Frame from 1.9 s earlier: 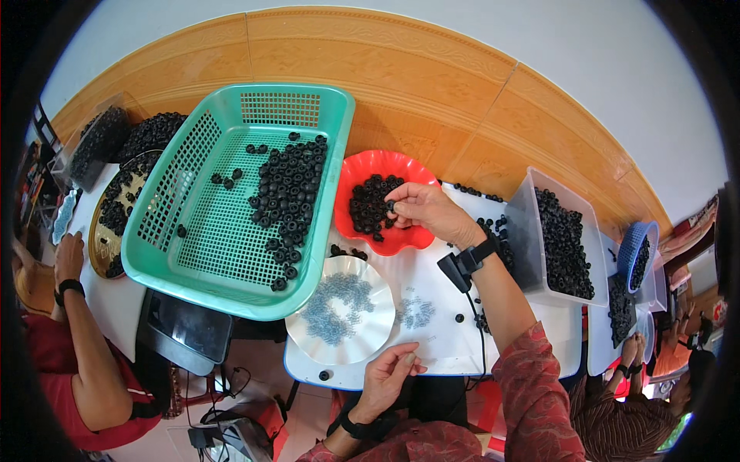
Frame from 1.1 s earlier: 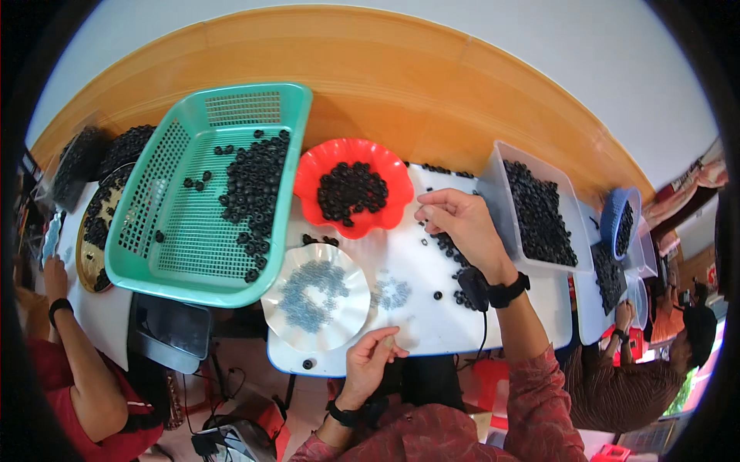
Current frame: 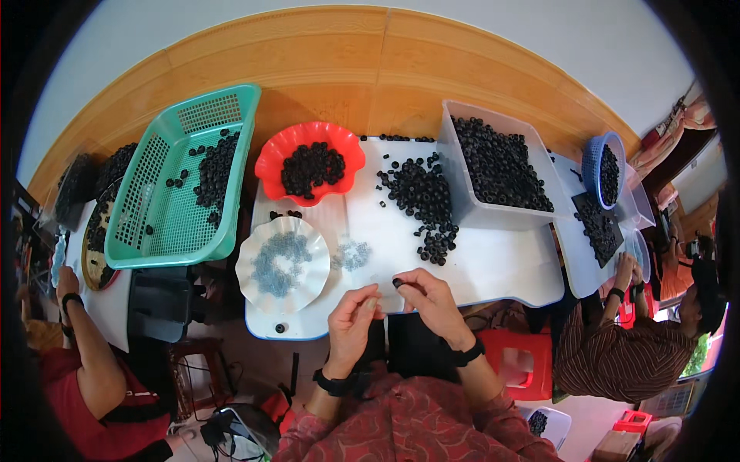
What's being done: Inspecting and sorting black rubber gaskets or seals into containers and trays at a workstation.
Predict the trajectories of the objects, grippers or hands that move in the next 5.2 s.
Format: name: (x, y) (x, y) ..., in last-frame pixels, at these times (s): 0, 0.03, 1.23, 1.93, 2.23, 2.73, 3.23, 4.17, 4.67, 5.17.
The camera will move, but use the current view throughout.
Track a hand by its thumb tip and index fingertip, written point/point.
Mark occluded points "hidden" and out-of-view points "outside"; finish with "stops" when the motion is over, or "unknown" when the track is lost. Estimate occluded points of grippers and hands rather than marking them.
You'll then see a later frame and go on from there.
black round cap: (398, 282) (396, 287) (363, 324) (350, 316) (354, 314) (365, 312) (371, 315) (378, 315) stops
left hand: (371, 300)/(375, 289) (374, 301)/(377, 288) (364, 331)/(361, 313) (353, 324)/(349, 306) (352, 323)/(350, 303) (357, 316)/(361, 302) (362, 318)/(367, 306) (367, 317)/(375, 306) (377, 319)/(379, 307) (372, 314)/(379, 304)
right hand: (401, 288)/(398, 280) (401, 292)/(397, 285) (375, 325)/(369, 323) (383, 280)/(382, 271) (387, 280)/(387, 276) (380, 313)/(381, 309) (383, 314)/(386, 310) (390, 312)/(392, 312) (388, 314)/(394, 312) (425, 260)/(427, 255)

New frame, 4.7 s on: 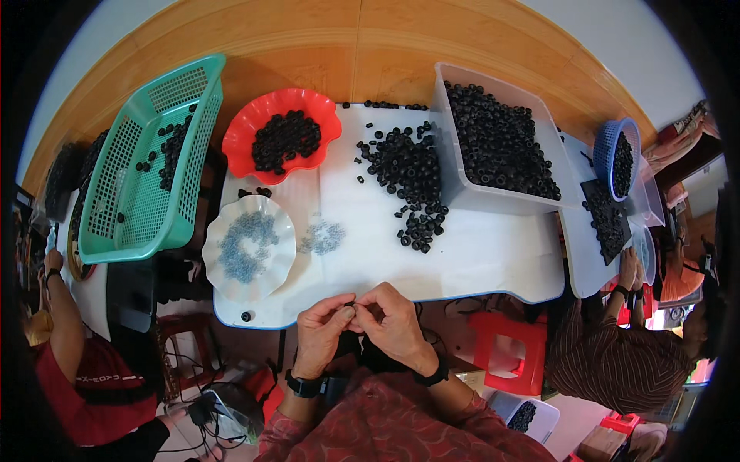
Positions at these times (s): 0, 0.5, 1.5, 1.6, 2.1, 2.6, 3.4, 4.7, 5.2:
small black cylindrical insert: hidden (401, 234) (383, 249) (383, 249) (379, 258) (370, 279) (366, 298) stops
right hand: (360, 304)/(367, 303) (405, 245)/(408, 239) (394, 255)/(392, 245) (393, 254)/(388, 242) (382, 263)/(385, 255) (372, 284)/(369, 271) (370, 303)/(364, 292) (364, 310)/(361, 296) (365, 309)/(363, 297)

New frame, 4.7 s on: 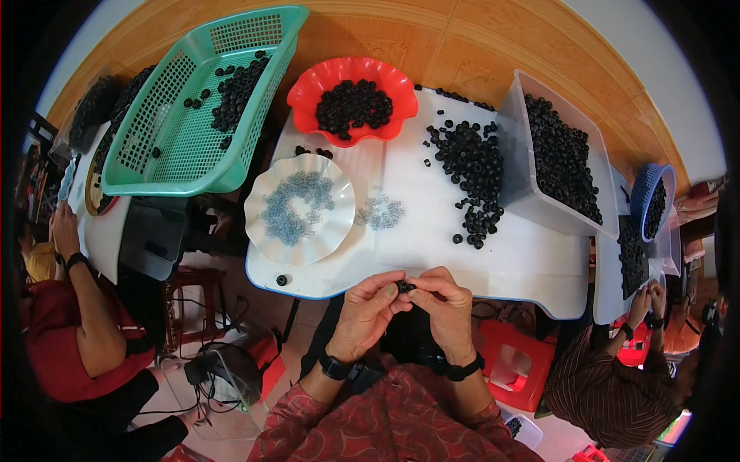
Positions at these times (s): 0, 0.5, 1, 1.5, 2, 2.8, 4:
left hand: (391, 287)/(401, 274) (390, 289)/(402, 276) (393, 288)/(404, 278) (395, 291)/(403, 281) (394, 290)/(402, 280) (405, 293)/(401, 277) (391, 293)/(401, 285)
right hand: (411, 294)/(412, 279) (412, 294)/(413, 280) (415, 292)/(416, 281) (416, 293)/(419, 283) (414, 294)/(419, 288) (411, 296)/(411, 289) (372, 298)/(391, 279)

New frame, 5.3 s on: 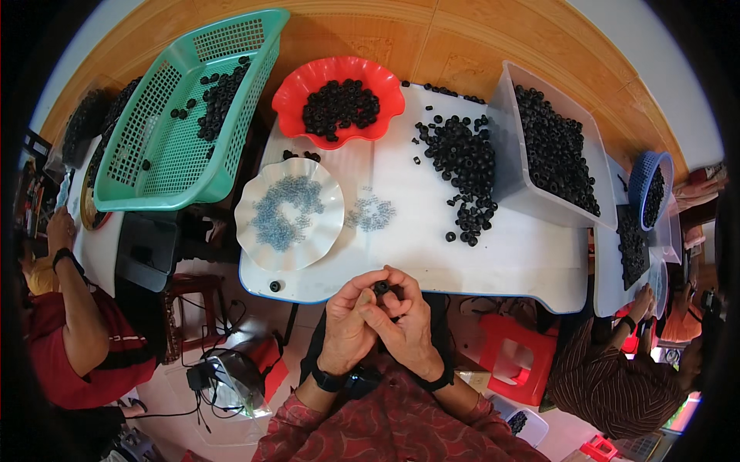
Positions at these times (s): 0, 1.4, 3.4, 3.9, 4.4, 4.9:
right hand: (365, 309)/(389, 273) (354, 302)/(377, 268) (365, 295)/(376, 271) (363, 302)/(385, 268) (375, 308)/(377, 281) (385, 296)/(382, 284)

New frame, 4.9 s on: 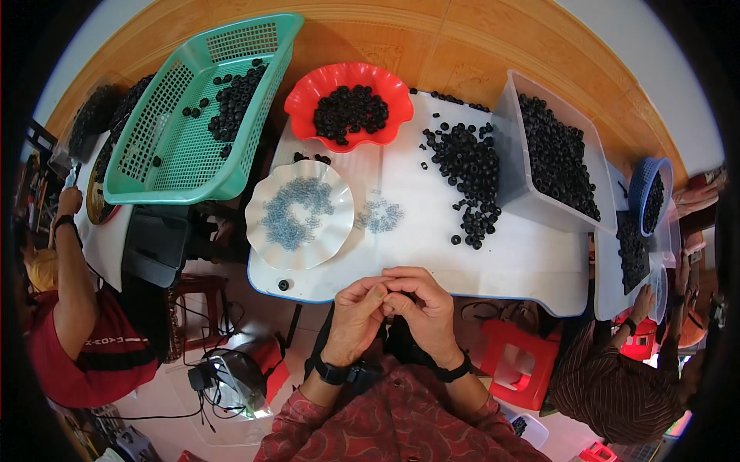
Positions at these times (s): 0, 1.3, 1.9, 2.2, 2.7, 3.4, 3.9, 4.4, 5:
left hand: (378, 288)/(389, 283) (346, 275)/(344, 262) (347, 282)/(350, 270) (343, 281)/(346, 269) (358, 280)/(357, 263) (360, 280)/(362, 266) (353, 279)/(360, 268) (356, 279)/(365, 267) (361, 283)/(369, 271)
right hand: (392, 296)/(389, 284) (423, 255)/(429, 242) (383, 261)/(381, 251) (369, 272)/(367, 260) (402, 245)/(401, 237) (408, 238)/(409, 230) (409, 253)/(412, 250) (381, 283)/(386, 279) (379, 288)/(382, 284)

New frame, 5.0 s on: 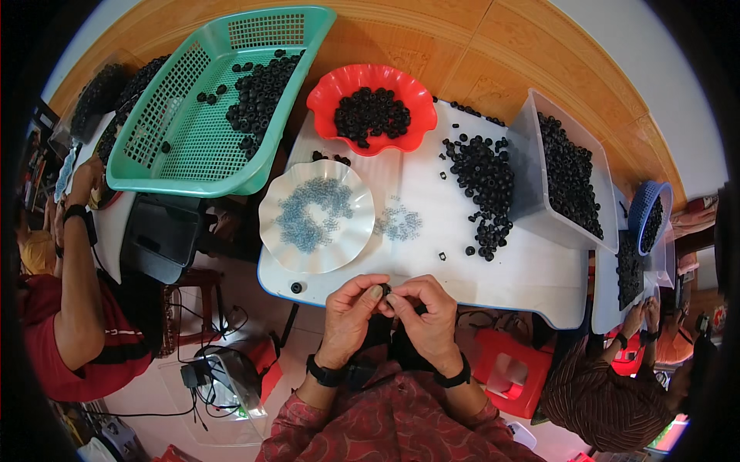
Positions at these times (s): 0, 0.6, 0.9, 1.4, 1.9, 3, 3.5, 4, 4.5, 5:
black round cap: (385, 289) (392, 296) (391, 295) (400, 298) (397, 296) (411, 296) stops
small black cylindrical insert: (442, 255) (442, 255) (442, 255) (442, 255) (441, 256) (423, 296) stops
left hand: (376, 289)/(385, 277) (382, 294)/(393, 285) (380, 291)/(394, 284) (391, 296)/(402, 285) (390, 292)/(402, 282) (400, 291)/(416, 285) stops
right hand: (395, 295)/(399, 292) (399, 300)/(405, 297) (401, 301)/(403, 299) (407, 300)/(409, 298) (443, 262)/(445, 251) (424, 302)/(424, 291) (423, 303)/(424, 291) stops

